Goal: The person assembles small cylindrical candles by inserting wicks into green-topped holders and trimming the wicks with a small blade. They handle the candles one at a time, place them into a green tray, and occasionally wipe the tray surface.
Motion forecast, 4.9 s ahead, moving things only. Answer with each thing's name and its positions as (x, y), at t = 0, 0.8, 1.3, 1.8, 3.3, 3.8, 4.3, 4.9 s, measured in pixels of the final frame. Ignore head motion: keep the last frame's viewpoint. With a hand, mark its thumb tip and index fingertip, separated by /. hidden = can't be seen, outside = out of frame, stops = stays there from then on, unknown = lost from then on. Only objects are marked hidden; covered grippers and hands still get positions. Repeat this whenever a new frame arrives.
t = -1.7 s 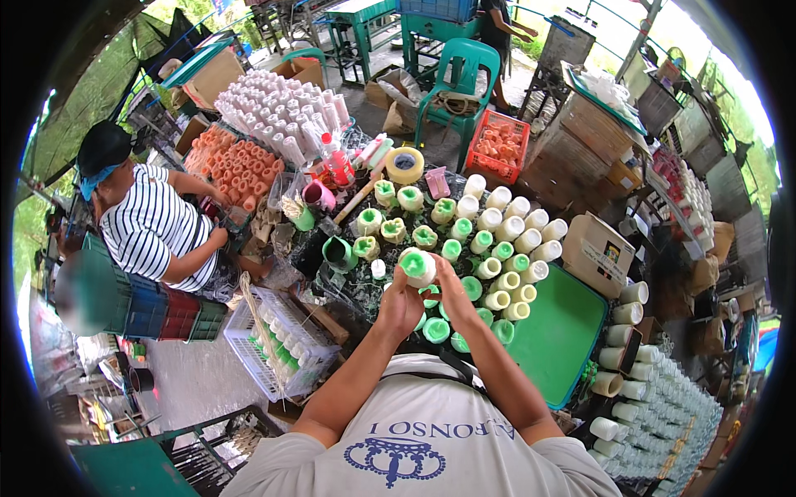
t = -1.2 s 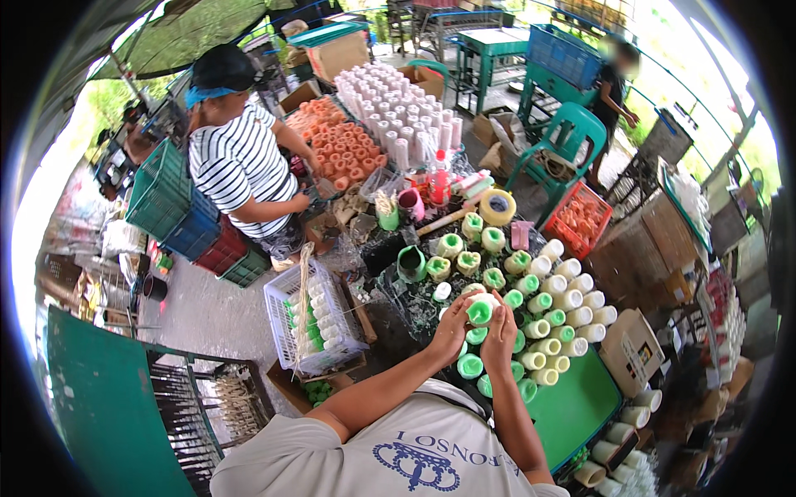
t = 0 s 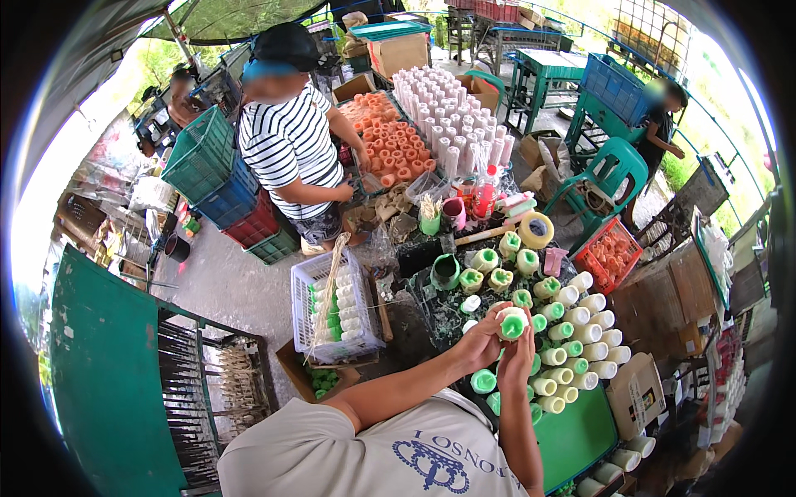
white figurine candle with green base: (512, 326) (510, 319) (512, 335) (507, 348) (505, 348) (527, 362) (527, 366) (523, 378)
white rubber candle mold: (511, 317) (531, 323) (530, 324) (527, 332) (526, 326) (541, 324) (543, 323) (544, 338)
left hand: (500, 312)/(510, 303) (509, 312)/(535, 304) (514, 310)/(529, 307) (508, 311)/(527, 323) (514, 305)/(528, 322) (542, 312)/(540, 305) (548, 314)/(545, 306) (554, 331)/(551, 322)
right hand: (528, 326)/(522, 308) (529, 327)/(547, 309) (546, 332)/(547, 321) (555, 334)/(540, 330) (550, 338)/(534, 338) (522, 355)/(527, 347) (533, 354)/(534, 344) (539, 355)/(533, 353)

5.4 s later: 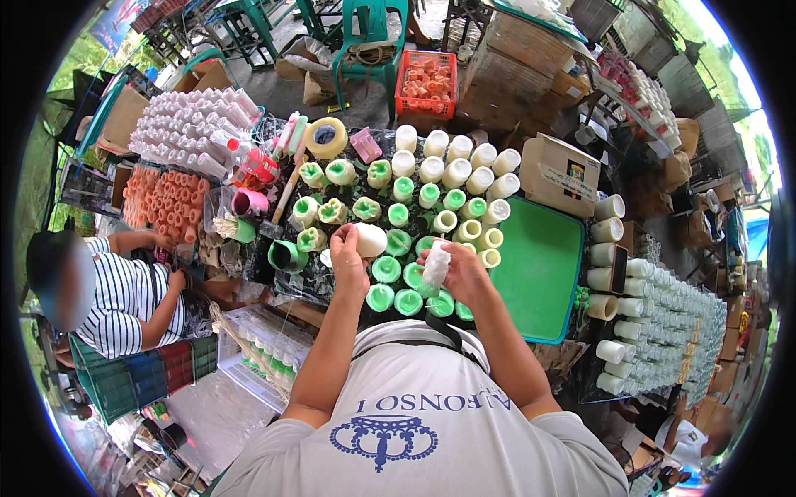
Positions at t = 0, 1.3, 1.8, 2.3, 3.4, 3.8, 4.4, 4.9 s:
white figurine candle with green base: (435, 268) (320, 288) (332, 288) (319, 290) (303, 310) (328, 296) (323, 298) (332, 300)
white rubber candle mold: (366, 240) (317, 327) (316, 317) (326, 331) (312, 332) hidden hidden hidden
left hand: (350, 226)/(351, 224) (298, 327)/(306, 318) (299, 315)/(306, 308) (308, 318)/(314, 309) (314, 310)/(300, 303) (336, 302)/(322, 290) (336, 303)/(319, 293) (338, 305)/(328, 293)
right hand: (447, 239)/(433, 243) (322, 293)/(314, 280) (335, 288)/(328, 282) (327, 278)/(323, 272) (368, 287)/(371, 284) (358, 312)/(335, 292) (348, 313)/(323, 294) (332, 296)/(339, 292)

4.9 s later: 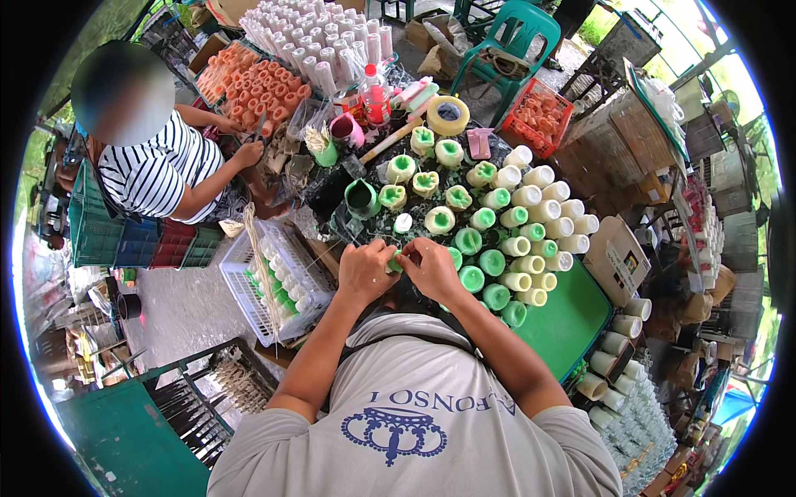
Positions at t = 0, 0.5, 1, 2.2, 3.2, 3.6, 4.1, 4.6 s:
white figurine candle with green base: (396, 262) (402, 258) (398, 264) (471, 292) (520, 324) (511, 322) (477, 314) (453, 310)
white rubber candle mold: hidden hidden hidden hidden hidden (497, 316) (458, 307) (430, 302)
utility knife with dark handle: hidden hidden hidden hidden (567, 386) (571, 394) (512, 342) (491, 320)
left hand: (397, 270)/(395, 253) (401, 268)/(398, 249) (397, 274)/(397, 256) (472, 307)/(472, 288) (520, 338)/(520, 314) (509, 340)/(515, 318) (466, 332)/(485, 307) (441, 327)/(460, 303)
right hand: (400, 258)/(408, 258) (412, 262)/(417, 254) (409, 270)/(412, 262) (535, 340)/(539, 338) (565, 389)/(572, 387) (569, 397)/(571, 394) (520, 354)/(534, 333) (504, 333)/(512, 308)

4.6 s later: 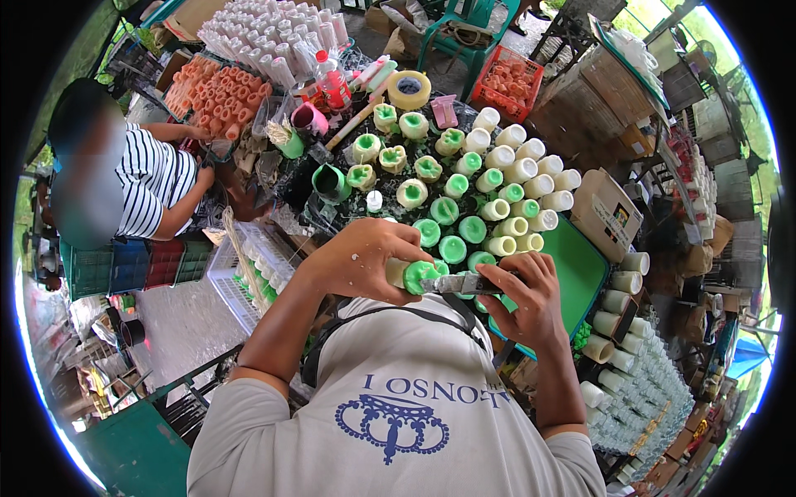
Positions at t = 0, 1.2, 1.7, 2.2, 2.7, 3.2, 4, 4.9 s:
white figurine candle with green base: (422, 278) (422, 283) (421, 281) (420, 296) (418, 295) (423, 291) (413, 287) (420, 272)
white rubber candle mold: (397, 272) (398, 278) (398, 277) (401, 288) (397, 286) (401, 283) (391, 272) (393, 263)
utility knife with dark handle: (465, 285) (465, 283) (482, 276) (466, 282) (463, 283) (466, 283) (475, 288) (472, 286)
left hand: (411, 298)/(429, 270) (415, 304)/(432, 275) (411, 301)/(431, 274) (401, 306)/(424, 286) (398, 306)/(422, 284) (405, 306)/(427, 283) (402, 312)/(429, 284) (418, 300)/(445, 267)
right hand: (482, 297)/(485, 268) (484, 293)/(483, 266) (490, 288)/(489, 267) (483, 278)/(484, 275) (479, 280)/(479, 277) (480, 278)/(481, 279) (484, 302)/(490, 278) (479, 302)/(490, 274)

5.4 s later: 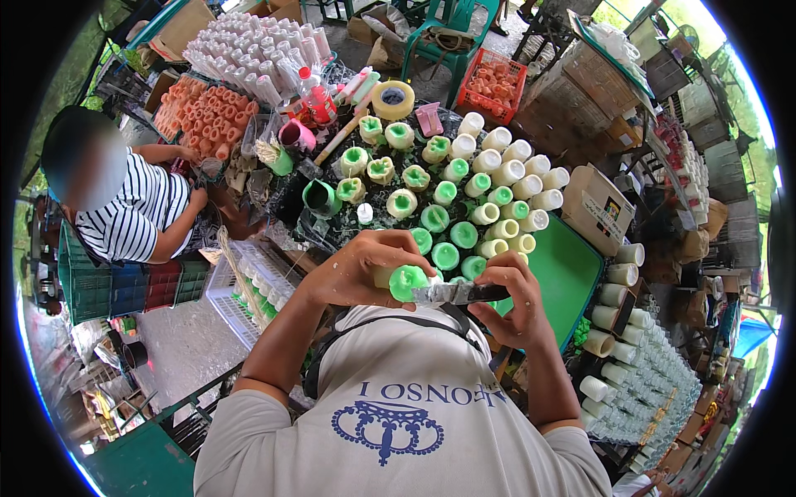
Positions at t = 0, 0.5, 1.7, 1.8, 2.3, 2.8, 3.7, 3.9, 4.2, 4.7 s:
white figurine candle with green base: (409, 285) (409, 283) (413, 288) (410, 289) (405, 297) (406, 304) (403, 304) (400, 286) (406, 278) (389, 282)
white rubber candle mold: (382, 277) (382, 277) (377, 277) (374, 276) (374, 284) (375, 288) (371, 282) (375, 300) (386, 301) (378, 314)
utility knife with dark handle: (460, 293) (460, 292) (474, 283) (470, 289) (457, 296) (460, 300) (504, 246) (514, 245) (490, 269) (492, 260)
left hand: (411, 312)/(435, 275) (410, 314)/(434, 276) (403, 314)/(429, 277) (401, 316)/(427, 279) (402, 326)/(428, 286) (400, 331)/(429, 292) (399, 319)/(413, 279) (389, 286)/(404, 252) (374, 275)/(402, 245) (384, 300)/(390, 250)
right hand: (469, 306)/(478, 280) (469, 304)/(478, 277) (477, 298)/(487, 271) (476, 302)/(485, 274) (468, 307)/(474, 279) (471, 310)/(475, 284) (522, 258)/(510, 244) (519, 262)/(507, 248) (436, 311)/(457, 272) (422, 296)/(447, 278)

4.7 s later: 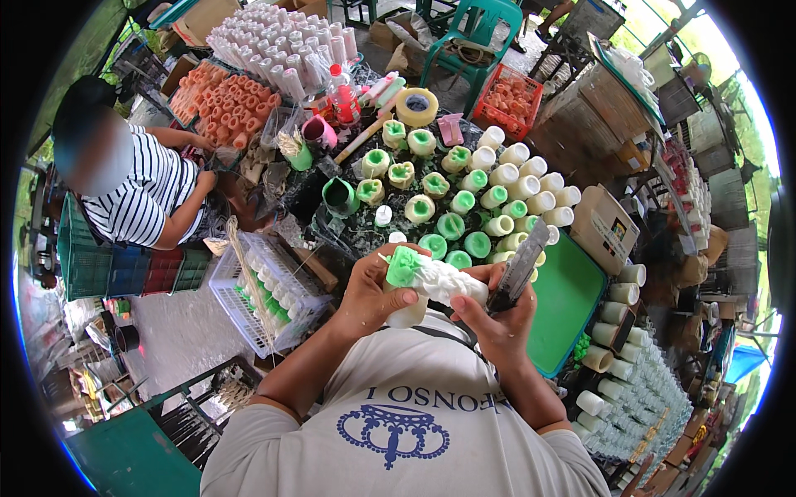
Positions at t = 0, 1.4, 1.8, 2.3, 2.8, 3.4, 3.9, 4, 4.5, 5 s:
white figurine candle with green base: (435, 278) (321, 256) (351, 227) (370, 220) stops
white rubber candle mold: (407, 312) (325, 289) (345, 255) (334, 239) (334, 233) (391, 262) (429, 268) (428, 268) (469, 284) (453, 289)
utility knife with dark handle: (520, 266) (386, 246) (455, 264) (523, 365) (549, 374) (570, 366) (564, 379) (568, 378) (571, 370) (579, 370)
left hand: (417, 298)/(421, 251) (327, 258)/(330, 256) (342, 229)/(345, 232) (331, 212)/(337, 228) (334, 211)/(340, 220) (387, 240)/(397, 243) (426, 246)/(436, 250) (425, 247)/(433, 249) (467, 266)/(473, 263) (450, 276)/(452, 266)
right hand: (452, 297)/(475, 282) (396, 260)/(409, 267) (455, 279)/(456, 289) (526, 362)/(511, 359) (555, 368)/(539, 365) (566, 371)/(564, 364) (552, 376)/(561, 378) (552, 373)/(564, 378) (559, 367)/(572, 373) (520, 302)/(542, 289)

